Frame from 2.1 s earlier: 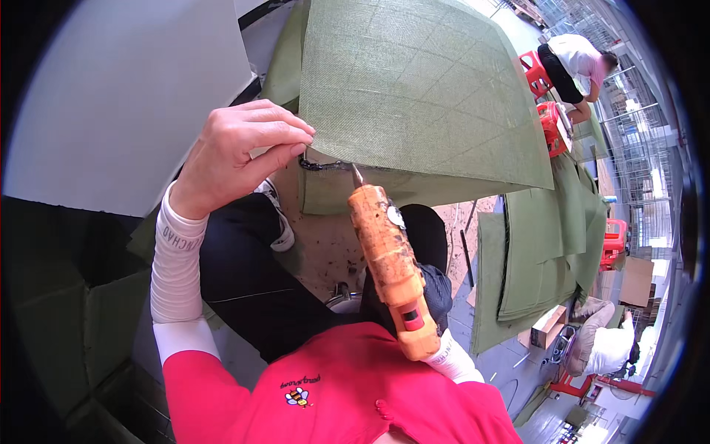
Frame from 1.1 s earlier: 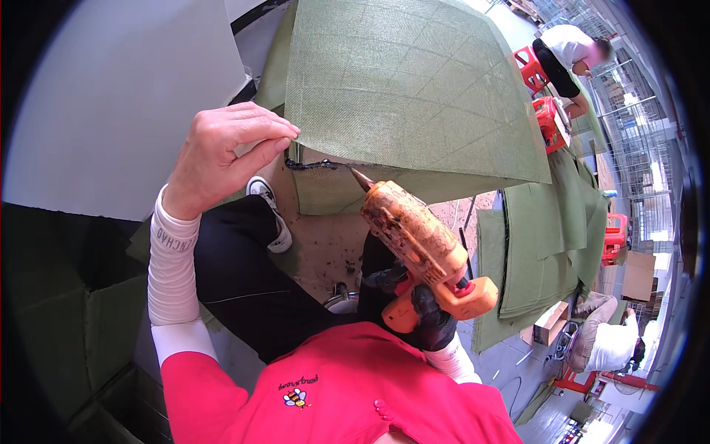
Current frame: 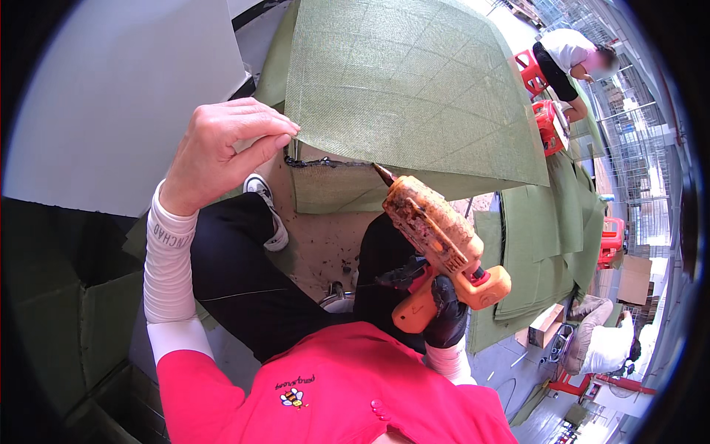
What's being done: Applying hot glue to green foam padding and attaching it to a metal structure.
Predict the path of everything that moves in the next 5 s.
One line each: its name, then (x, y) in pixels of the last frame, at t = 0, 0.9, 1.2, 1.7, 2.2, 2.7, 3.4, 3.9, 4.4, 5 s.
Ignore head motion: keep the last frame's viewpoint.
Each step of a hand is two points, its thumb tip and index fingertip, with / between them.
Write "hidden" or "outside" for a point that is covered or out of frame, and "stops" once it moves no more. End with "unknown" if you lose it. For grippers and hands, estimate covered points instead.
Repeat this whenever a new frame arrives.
orange hot glue gun: (442, 239) (453, 214) (448, 209) (453, 211) (456, 213) (446, 211) (443, 214) (464, 260) (497, 265) (483, 266)
green padding sheet: hidden (420, 91) (421, 88) (420, 88) (420, 89) (421, 89) (417, 97) (436, 67) stops
right hand: (432, 285)/(436, 256) (503, 238)/(466, 212) (501, 234)/(465, 212) (501, 235)/(469, 216) (502, 237)/(469, 230) (498, 243)/(467, 216) (489, 242)/(458, 219) (447, 314)/(451, 277) (464, 308)/(468, 275) (383, 267)/(379, 278)

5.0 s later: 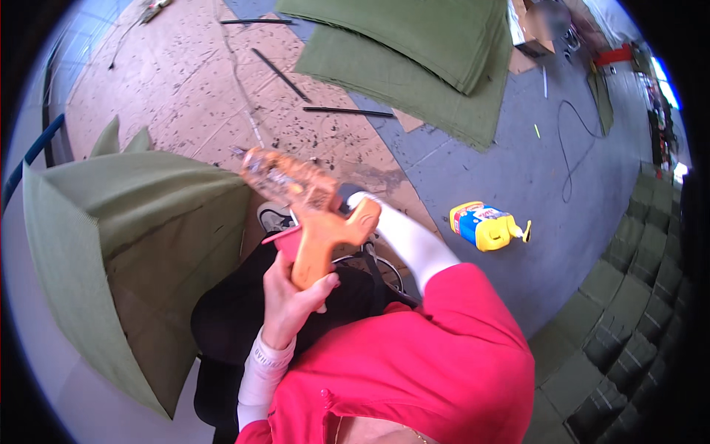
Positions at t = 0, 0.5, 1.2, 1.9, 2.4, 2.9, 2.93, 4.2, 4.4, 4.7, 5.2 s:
orange hot glue gun: (308, 200) (280, 200) (288, 192) (334, 194) (347, 199) (355, 200) (355, 202) (358, 227) (360, 229) (364, 232) (355, 230)
black glue stick: hidden (359, 141) (401, 160) (429, 152) (453, 182) (427, 184) (431, 187) (459, 197) (478, 219) (472, 212) (439, 175)
left hand: (337, 275)/(316, 253) (314, 283)/(297, 249) (323, 268)/(304, 212) (355, 279)/(348, 242) (359, 285)/(349, 248) (366, 281)/(354, 250) (365, 284)/(353, 251) (349, 312)/(353, 260) unknown
right hand: (325, 200)/(337, 204) (362, 164)/(365, 164) (362, 208)/(346, 183) (427, 141)/(402, 138) (471, 189)/(447, 156) (474, 108)/(448, 95) (494, 119)/(448, 94) (567, 175)/(527, 130) (569, 180)/(550, 147) (557, 147)/(542, 136) (567, 153)/(528, 136)

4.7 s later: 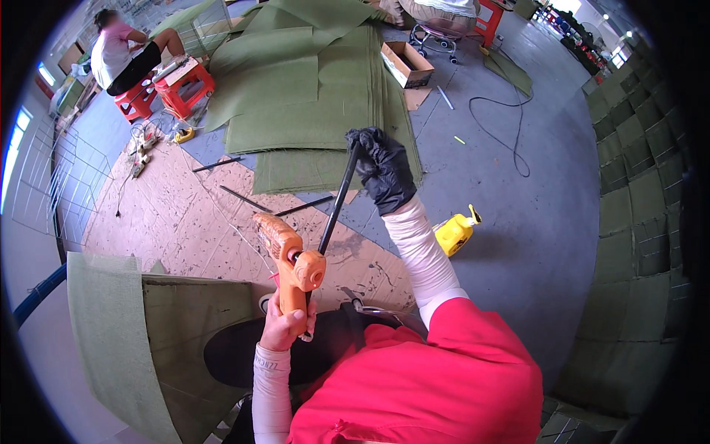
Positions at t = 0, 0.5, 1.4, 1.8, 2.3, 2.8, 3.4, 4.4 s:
black glue stick: (337, 205) (321, 201) (337, 209) (335, 214) (334, 206) (340, 216) (339, 225) (320, 210)
left hand: (299, 312)/(302, 284) (292, 312)/(299, 285) (305, 315)/(306, 288) (292, 314)/(303, 288) (299, 311)/(304, 283) (312, 310)/(307, 283) (297, 313)/(308, 292) (288, 299)/(306, 289)
right hand: (366, 132)/(356, 136) (391, 129)/(364, 143) (360, 146)/(362, 150) (387, 141)/(386, 149) (379, 144)/(361, 142) (363, 152)/(360, 157) (383, 161)/(369, 165) (387, 170)/(397, 168)

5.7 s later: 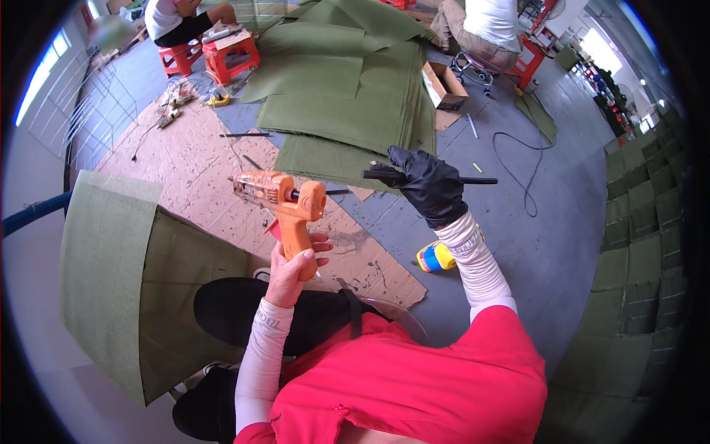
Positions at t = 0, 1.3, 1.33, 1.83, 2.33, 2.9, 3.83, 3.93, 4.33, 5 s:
orange hot glue gun: (282, 200) (293, 203) (293, 202) (292, 203) (302, 210) (297, 213) (296, 205) (298, 206) (301, 201) (288, 198)
black glue stick: (430, 179) (414, 177) (414, 178) (414, 190) (409, 187) (405, 198) (405, 187) (406, 193) (419, 196) (402, 189)
left hand: (310, 250)/(309, 228) (312, 245)/(315, 240) (312, 245)/(316, 240) (324, 248)/(324, 245) (351, 258)/(349, 257) (350, 256)/(350, 257) (336, 248)/(338, 246) (334, 249)/(336, 245) (341, 253)/(342, 250) (254, 252)/(246, 246)
right hand: (389, 173)/(395, 149) (514, 145)/(467, 181) (514, 147)/(466, 184) (512, 171)/(456, 206) (457, 161)/(433, 187) (456, 176)/(426, 165) (343, 250)/(338, 249) (335, 248)/(327, 245) (323, 242)/(311, 231) (304, 235)/(284, 206)

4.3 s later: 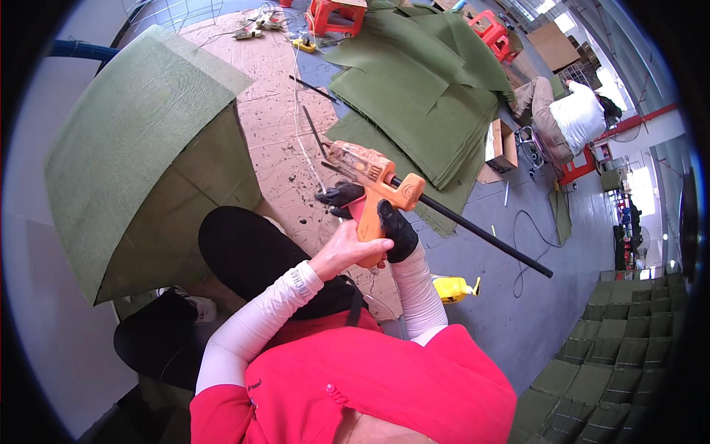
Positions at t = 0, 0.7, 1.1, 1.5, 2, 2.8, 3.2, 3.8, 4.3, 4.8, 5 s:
orange hot glue gun: (372, 178) (363, 168) (359, 165) (345, 168) (372, 157) (327, 158) (317, 165) (357, 150) (359, 156) stops
black glue stick: (477, 230) (468, 217) (469, 219) (463, 221) (464, 214) (483, 180) (481, 172) (468, 181) (468, 185) (470, 193) (467, 194)
left hand: (390, 243)/(384, 241) (309, 200)/(306, 189) (317, 201)/(308, 195) (312, 189)/(308, 189) (114, 413)/(119, 414) (79, 346)/(48, 330) (109, 346)/(56, 301) (111, 364)/(55, 307) (115, 405)/(49, 309) (134, 385)/(65, 308) (141, 354)/(62, 289)
right hand: (370, 225)/(363, 209) (361, 209)/(352, 173) (354, 211)/(347, 172) (341, 214)/(333, 177) (368, 197)/(350, 151) (364, 200)/(320, 134) (354, 216)/(318, 156) (358, 229)/(343, 176) (357, 228)/(345, 177) stops

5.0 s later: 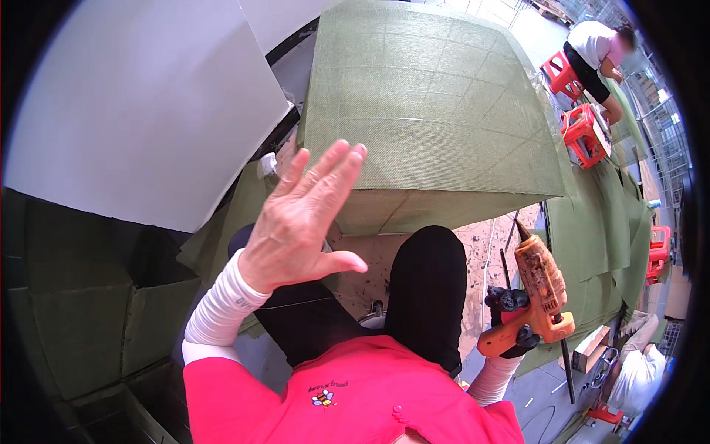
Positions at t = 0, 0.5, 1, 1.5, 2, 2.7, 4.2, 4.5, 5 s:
orange hot glue gun: (541, 285) (537, 289) (526, 283) (529, 282) (526, 282) (496, 286) (471, 270) (466, 256) (460, 249)
black glue stick: (566, 359) (560, 361) (562, 352) (561, 353) (559, 354) (558, 346) (547, 338) (553, 331) (551, 332)
green padding sheet: (424, 105) (424, 105) (424, 105) (424, 105) (424, 105) (438, 97) (443, 88) (447, 87) (521, 115)
left hand: (367, 271)/(347, 152) (367, 263)/(346, 164) (216, 259)/(220, 247) (352, 251)/(331, 161) (361, 254)/(340, 169) (397, 196)/(407, 176) (472, 189)/(474, 175) (483, 184)/(481, 173) (504, 170)/(503, 166)
right hand: (506, 320)/(524, 287) (494, 323)/(514, 293) (487, 323)/(507, 292) (484, 320)/(503, 290) (482, 324)/(502, 294) (449, 320)/(470, 289) (452, 323)/(456, 274) (446, 320)/(452, 260) (447, 309)/(439, 262)

